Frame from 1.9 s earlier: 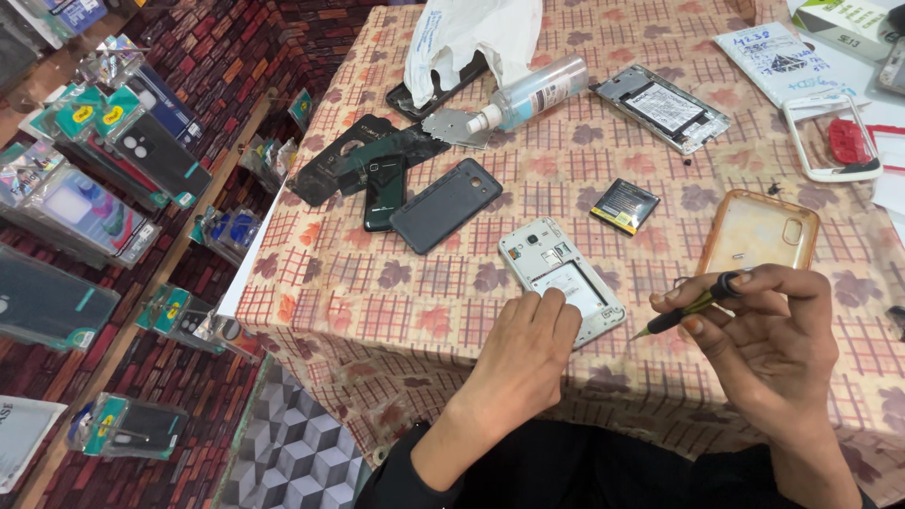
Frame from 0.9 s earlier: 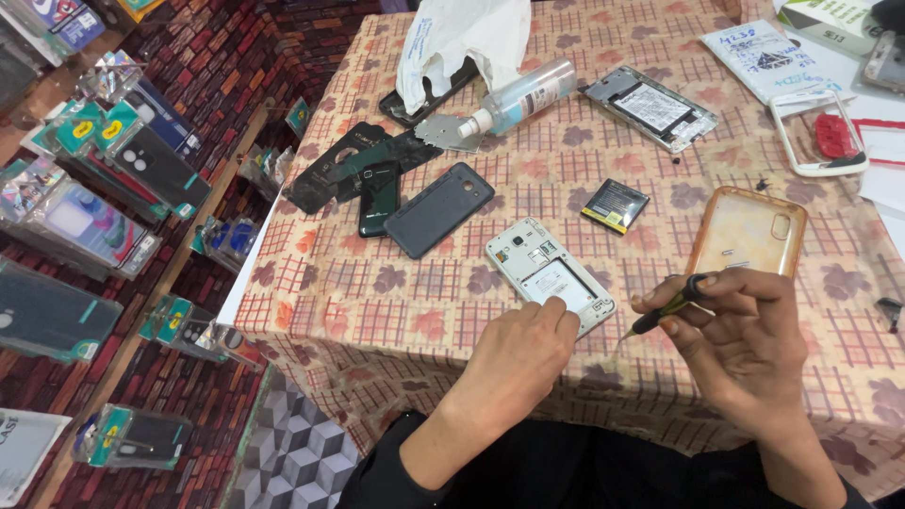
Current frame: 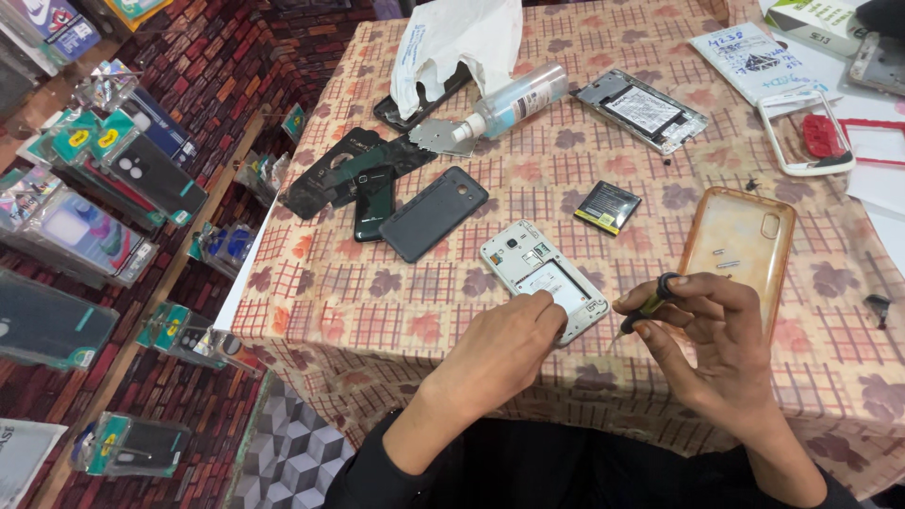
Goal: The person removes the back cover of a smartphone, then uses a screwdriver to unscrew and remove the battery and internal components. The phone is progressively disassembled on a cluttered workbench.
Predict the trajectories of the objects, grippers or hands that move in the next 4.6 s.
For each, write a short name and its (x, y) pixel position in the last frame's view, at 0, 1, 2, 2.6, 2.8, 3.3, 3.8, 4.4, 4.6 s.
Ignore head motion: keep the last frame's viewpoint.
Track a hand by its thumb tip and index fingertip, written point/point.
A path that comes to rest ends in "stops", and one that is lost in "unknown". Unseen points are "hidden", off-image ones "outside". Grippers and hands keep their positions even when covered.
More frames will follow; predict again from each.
white smartphone with open back: (543, 283) (538, 285) (536, 287) (538, 285) (538, 283) (538, 283) (538, 283) (552, 303) (562, 306)
black and green screwdriver: (645, 308) (594, 306) (583, 301) (605, 292) (609, 290) (810, 271) (810, 275) (787, 283) (782, 286)
left hand: (536, 339)/(546, 327) (544, 345)/(542, 330) (545, 341)/(540, 330) (558, 345)/(550, 328) (562, 340)/(555, 324) (692, 336)/(697, 326) (624, 294)/(565, 230) (565, 348)/(534, 240) (545, 351)/(563, 252)
right hand: (645, 330)/(679, 283) (590, 324)/(633, 279) (585, 322)/(611, 271) (609, 309)/(651, 254) (614, 306)/(660, 252) (858, 286)/(853, 269) (840, 291)/(841, 275) (772, 293)/(811, 280) (764, 295)/(801, 286)

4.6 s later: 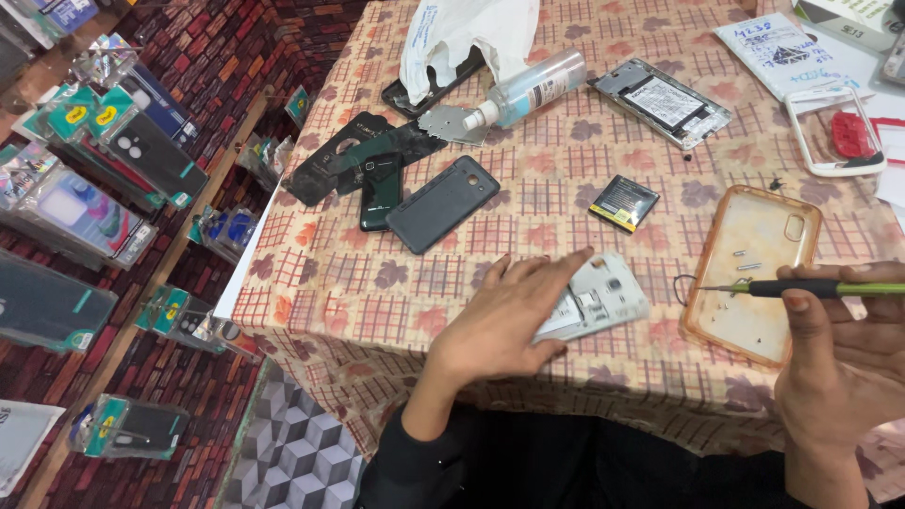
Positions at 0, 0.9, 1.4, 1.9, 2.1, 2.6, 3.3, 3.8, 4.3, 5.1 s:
black and green screwdriver: (813, 288) (643, 304) (609, 298) (608, 297) (606, 297) (590, 293) (584, 290) stops
left hand: (558, 347)/(580, 245) (553, 341)/(582, 255) (549, 349)/(574, 254) (551, 352)/(572, 261) (551, 351)/(573, 264) (549, 352)/(571, 265) (550, 350)/(568, 268) (551, 352)/(564, 286) (551, 350)/(549, 327) (551, 351)/(551, 323)
right hand: (794, 296)/(834, 288) (629, 328)/(700, 283) (600, 324)/(654, 273) (603, 319)/(653, 266) (600, 321)/(649, 268) (591, 320)/(619, 260) (576, 310)/(615, 244) (577, 314)/(591, 254) (588, 307)/(605, 260) (582, 311)/(600, 249)

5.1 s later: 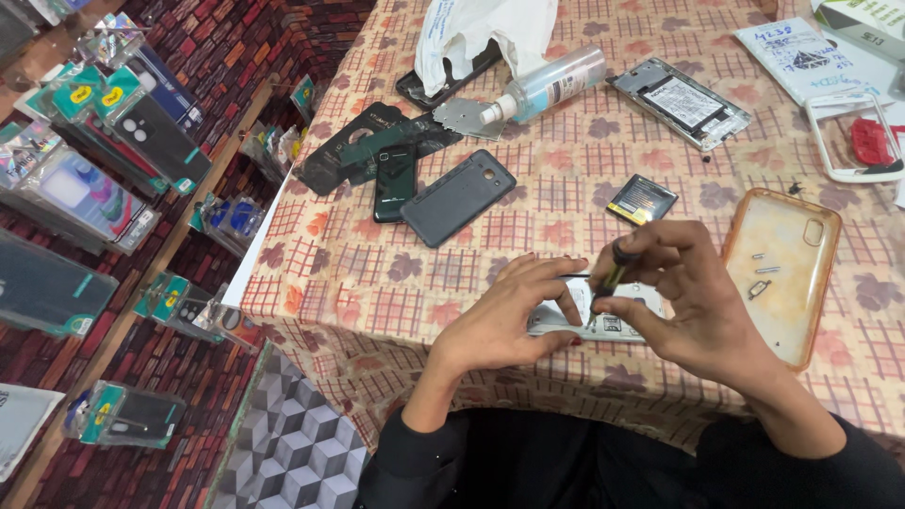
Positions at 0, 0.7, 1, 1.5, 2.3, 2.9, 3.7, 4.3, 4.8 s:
black and green screwdriver: (605, 287) (607, 286) (627, 278) (644, 273) (615, 284) (615, 290) (627, 277) (806, 228) (903, 216)
left hand: (569, 349)/(570, 322) (573, 348)/(576, 324) (574, 335)/(575, 324) (579, 330)/(581, 316) (568, 321)/(569, 311) (569, 320)/(569, 312) (576, 330)/(573, 318) (623, 307)/(627, 295) (732, 309)/(759, 283)
right hand: (607, 310)/(630, 248) (625, 303)/(636, 246) (637, 292)/(669, 233) (651, 287)/(692, 223) (621, 301)/(648, 238) (609, 317)/(642, 260) (642, 287)/(675, 232) (794, 230)/(847, 203) outside

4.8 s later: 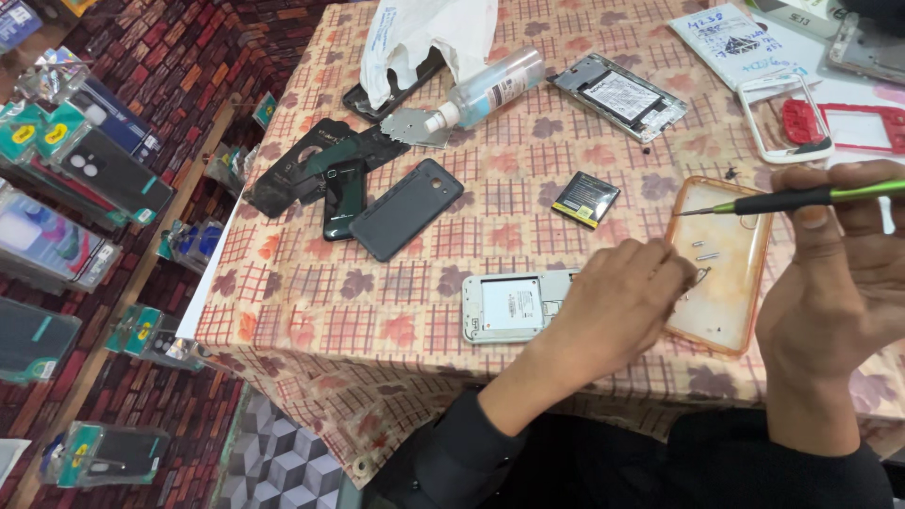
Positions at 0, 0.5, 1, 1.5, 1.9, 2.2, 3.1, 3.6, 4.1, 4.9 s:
black and green screwdriver: (799, 199) (611, 259) (610, 265) (608, 267) (593, 284) (594, 276) (595, 268) (593, 269) stops
left hand: (662, 301)/(683, 274) (528, 286)/(532, 270) (523, 290)/(528, 253) (523, 291)/(527, 262) (531, 289)/(530, 271) (530, 288)/(531, 271) (553, 312)/(547, 278) stops
right hand: (802, 208)/(831, 196) (609, 271)/(663, 215) (613, 275)/(667, 222) (603, 284)/(658, 231) (579, 303)/(627, 256) (581, 300)/(631, 256) (601, 287)/(631, 236) (599, 286)/(628, 236) (590, 302)/(605, 242) (596, 281)/(607, 229)

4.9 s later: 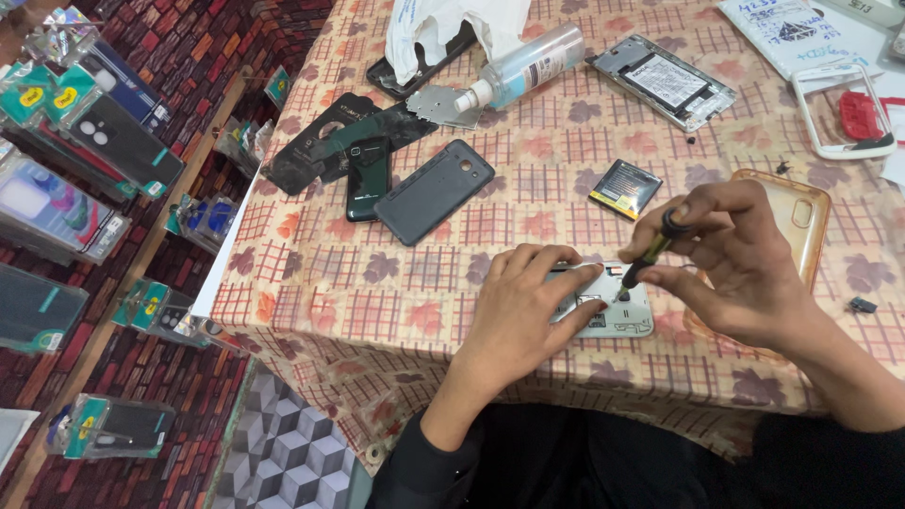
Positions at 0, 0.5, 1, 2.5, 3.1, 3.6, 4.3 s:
black and green screwdriver: (645, 259) (644, 260) (667, 237) (877, 144) (828, 157) (717, 214) (665, 244)
left hand: (599, 309)/(594, 272) (597, 309)/(593, 272) (614, 305)/(601, 289) (734, 317)/(751, 286) (705, 315)/(679, 291) (602, 359)/(625, 308) (582, 377)/(607, 294)
right hand: (652, 275)/(673, 220) (648, 277)/(673, 212) (673, 250)/(714, 192) (860, 157)/(897, 128) (801, 164)/(860, 128) (718, 214)/(782, 153) (664, 257)/(708, 190)

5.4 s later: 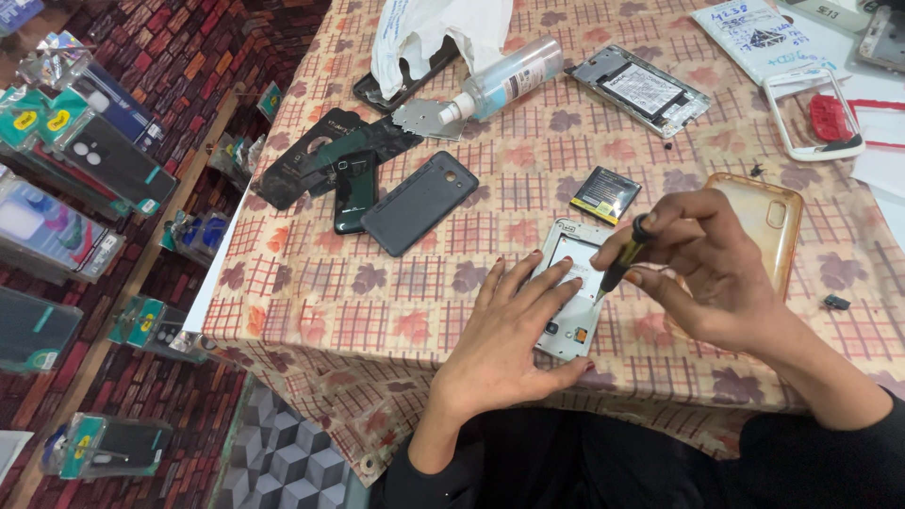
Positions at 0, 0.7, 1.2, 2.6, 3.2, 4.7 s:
black and green screwdriver: (621, 262) (623, 263) (622, 262) (667, 227) (671, 225) (632, 254)
left hand: (579, 370)/(571, 282) (580, 372)/(572, 282) (580, 371)/(573, 283) (578, 304)/(592, 285) (582, 304)/(594, 285) (571, 301)/(577, 288)
right hand: (632, 279)/(651, 227) (635, 277)/(655, 233) (632, 280)/(651, 228) (668, 241)/(724, 177) (671, 238)/(729, 175) (633, 270)/(666, 204)

